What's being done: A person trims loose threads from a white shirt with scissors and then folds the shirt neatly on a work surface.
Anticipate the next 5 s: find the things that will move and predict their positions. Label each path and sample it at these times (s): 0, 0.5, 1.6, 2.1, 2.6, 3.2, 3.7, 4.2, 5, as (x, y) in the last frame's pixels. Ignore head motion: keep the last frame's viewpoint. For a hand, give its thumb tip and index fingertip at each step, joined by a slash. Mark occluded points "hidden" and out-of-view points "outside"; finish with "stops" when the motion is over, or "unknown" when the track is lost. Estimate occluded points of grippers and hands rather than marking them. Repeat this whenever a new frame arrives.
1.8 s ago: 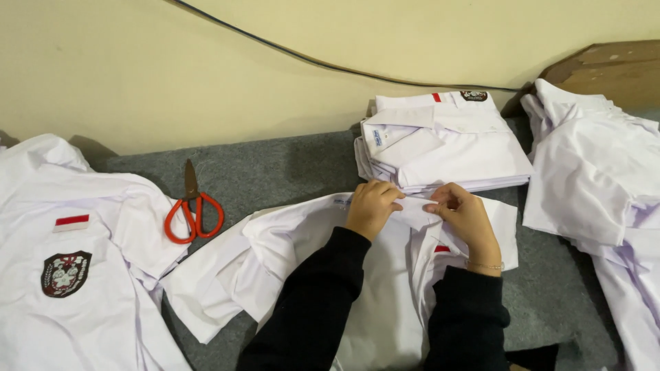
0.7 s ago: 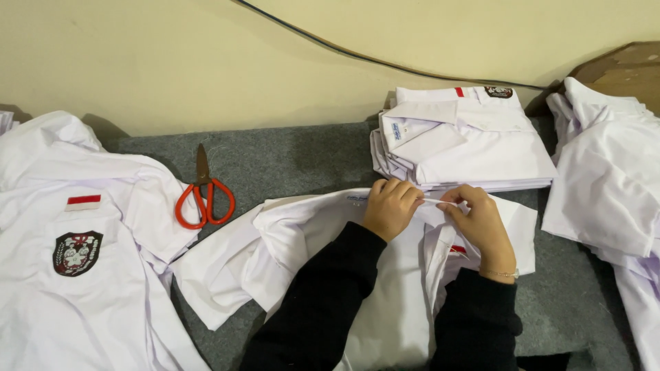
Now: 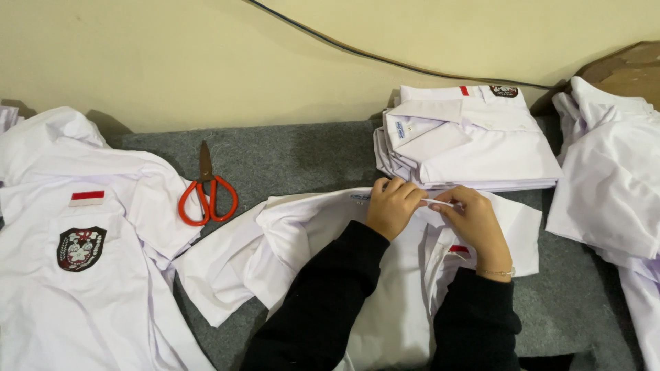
white short-sleeved uniform shirt: (390, 289) (391, 288) (375, 289) (360, 290) (356, 291) (355, 288) (356, 284) (357, 284) (365, 287)
left hand: (428, 200)/(423, 195) (428, 199)/(422, 195) (284, 206)/(272, 202) (288, 211)/(279, 191) (293, 209)/(285, 194) (292, 205)/(283, 202) (309, 205)/(301, 205) (323, 203)/(316, 198) (296, 200)/(284, 201)
right hand: (431, 207)/(436, 203) (428, 209)/(439, 205) (437, 205)/(446, 200) (315, 211)/(315, 193) (312, 205)/(318, 201) (314, 200)/(321, 200) (313, 203)/(321, 202) (327, 202)/(337, 203) (380, 204)/(389, 201)

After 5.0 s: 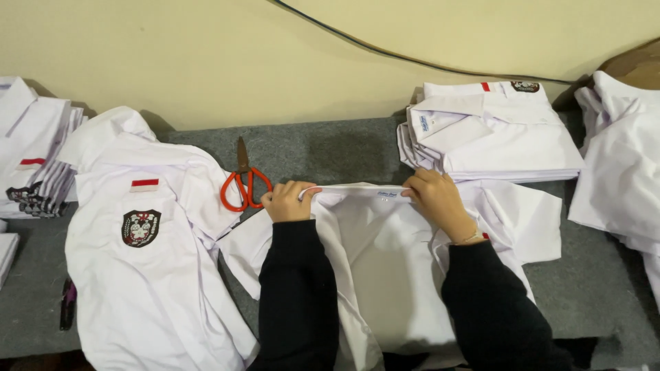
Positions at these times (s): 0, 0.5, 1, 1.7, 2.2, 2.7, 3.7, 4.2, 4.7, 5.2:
white short-sleeved uniform shirt: (386, 270) (393, 271) (393, 265) (394, 279) (392, 274) (400, 283) (395, 278) (407, 289) (411, 307) (413, 305)
left hand: (322, 188)/(312, 189) (319, 190)/(306, 190) (329, 186)/(313, 193) (260, 278)/(258, 269) (315, 337)/(304, 352) (285, 294)/(290, 290) (345, 186)/(341, 183) (343, 214)/(356, 199) (353, 252)/(365, 214) (363, 231)/(352, 206)
right hand: (400, 192)/(408, 189) (459, 219)/(467, 215) (466, 192)/(474, 198) (540, 258)/(537, 244) (515, 325)/(535, 340) (559, 312)/(563, 294) (440, 206)/(435, 199) (474, 203)/(464, 200) (488, 253)/(461, 226) (466, 248)/(460, 205)

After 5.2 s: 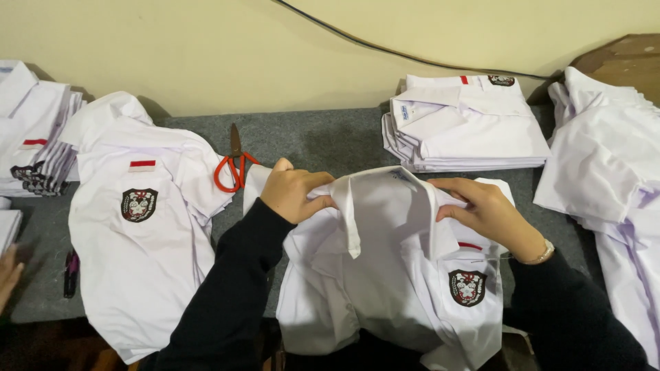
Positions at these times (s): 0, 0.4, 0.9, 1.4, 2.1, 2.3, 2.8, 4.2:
white short-sleeved uniform shirt: (384, 270) (383, 265) (382, 266) (372, 253) (384, 250) stops
left hand: (341, 204)/(333, 183) (346, 197)/(338, 181) (357, 205)/(343, 175) (350, 186)/(344, 144) (396, 172)/(380, 171) (393, 171)/(380, 173) (395, 162)/(387, 169) (386, 167)/(383, 167)
right hand: (431, 219)/(426, 180) (440, 189)/(444, 181) (448, 179)/(457, 177) (392, 162)/(403, 161) (465, 202)/(468, 184) (532, 189)/(541, 191) (548, 198)/(544, 203) (534, 261)/(548, 275)

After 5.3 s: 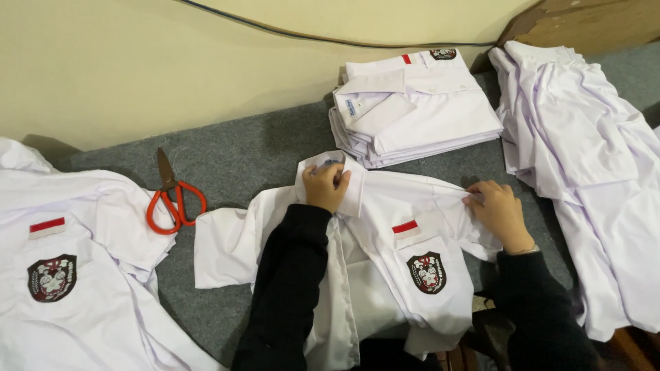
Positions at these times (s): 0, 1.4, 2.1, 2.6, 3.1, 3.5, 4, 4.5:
left hand: (351, 172)/(345, 169) (350, 172)/(356, 160) (353, 172)/(340, 158) (356, 162)/(345, 163) (354, 168)/(346, 159) (354, 169)/(345, 162) (355, 166)/(347, 160) (355, 165)/(356, 163)
right hand: (466, 201)/(472, 194) (426, 167)/(425, 177) (420, 171)/(421, 166) (431, 167)/(433, 179) (427, 172)/(431, 167) (399, 174)/(399, 173) (403, 177)/(410, 167) (365, 223)/(358, 199)

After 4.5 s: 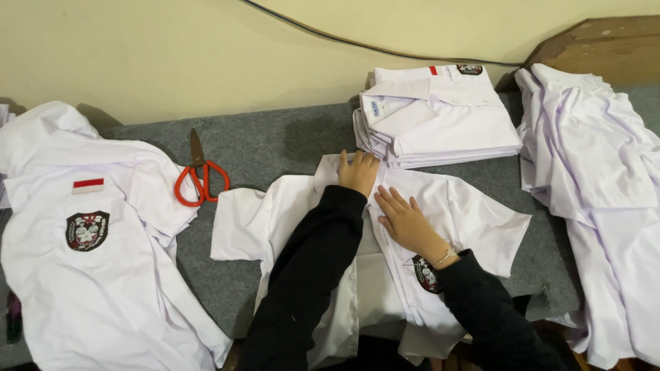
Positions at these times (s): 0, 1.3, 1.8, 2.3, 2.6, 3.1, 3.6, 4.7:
white short-sleeved uniform shirt: (369, 253) (372, 259) (364, 267) stops
left hand: (374, 165)/(375, 163) (378, 180)/(374, 156) (237, 275)/(248, 280) (285, 335)/(266, 332) (270, 347)/(262, 352) (231, 324)/(228, 322) (219, 223)/(209, 231) (203, 266)/(171, 265)
right hand: (378, 219)/(374, 196) (384, 228)/(373, 209) (370, 217)/(372, 195) (329, 183)/(339, 175) (337, 178)/(340, 177) (340, 178)/(343, 182) (341, 174)/(343, 183) (334, 180)/(339, 177)

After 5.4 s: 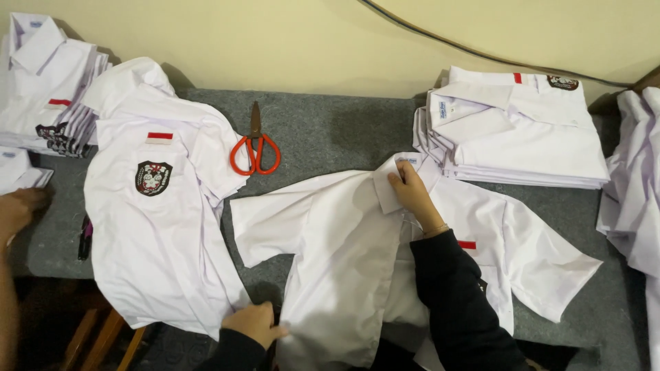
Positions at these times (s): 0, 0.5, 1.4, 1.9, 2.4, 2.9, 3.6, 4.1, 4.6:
left hand: (289, 327)/(267, 326) (364, 176)/(363, 167) (355, 170)/(348, 167) (355, 167)/(350, 169) (352, 161)/(347, 163) (357, 162)/(349, 163) (356, 166)/(346, 163) (349, 173)/(345, 156) (373, 167)/(371, 158)
right hand: (392, 174)/(395, 177) (396, 168)/(394, 170) (416, 175)/(425, 169) (372, 347)/(376, 334) (412, 347)/(424, 351) (413, 223)/(420, 220) (391, 158)/(391, 157) stops

